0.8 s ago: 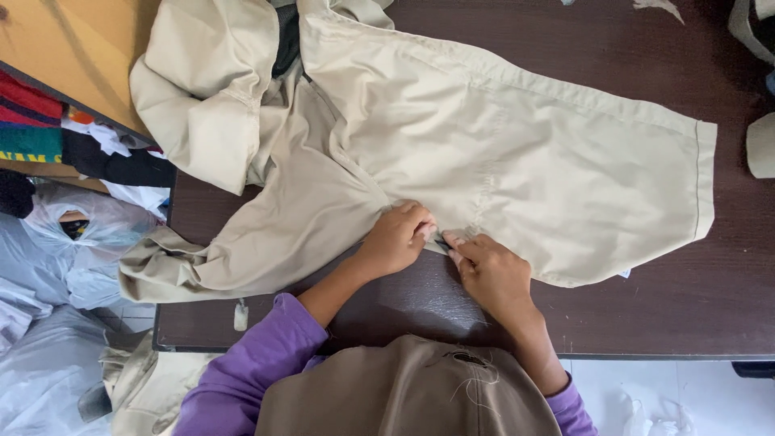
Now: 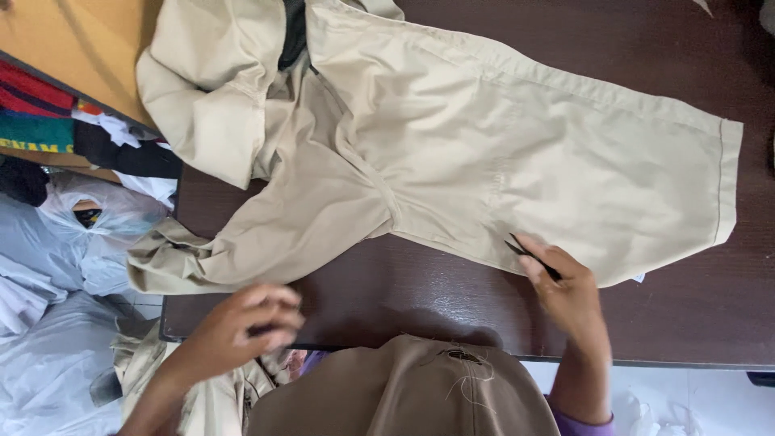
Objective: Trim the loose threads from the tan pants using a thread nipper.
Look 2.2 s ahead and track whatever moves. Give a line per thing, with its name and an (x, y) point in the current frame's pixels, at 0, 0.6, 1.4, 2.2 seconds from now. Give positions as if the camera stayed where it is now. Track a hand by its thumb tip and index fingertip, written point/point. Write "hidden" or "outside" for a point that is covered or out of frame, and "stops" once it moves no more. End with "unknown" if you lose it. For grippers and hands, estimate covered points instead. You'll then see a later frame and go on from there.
black thread nipper: (534, 258) (477, 237) (480, 242) (496, 293)
left hand: (286, 334)/(299, 332) (428, 232)/(426, 238) (411, 268)/(418, 250) (270, 420)/(272, 402)
right hand: (522, 261)/(519, 238) (461, 238)/(462, 217) (467, 240)/(467, 219) (494, 297)/(475, 273)

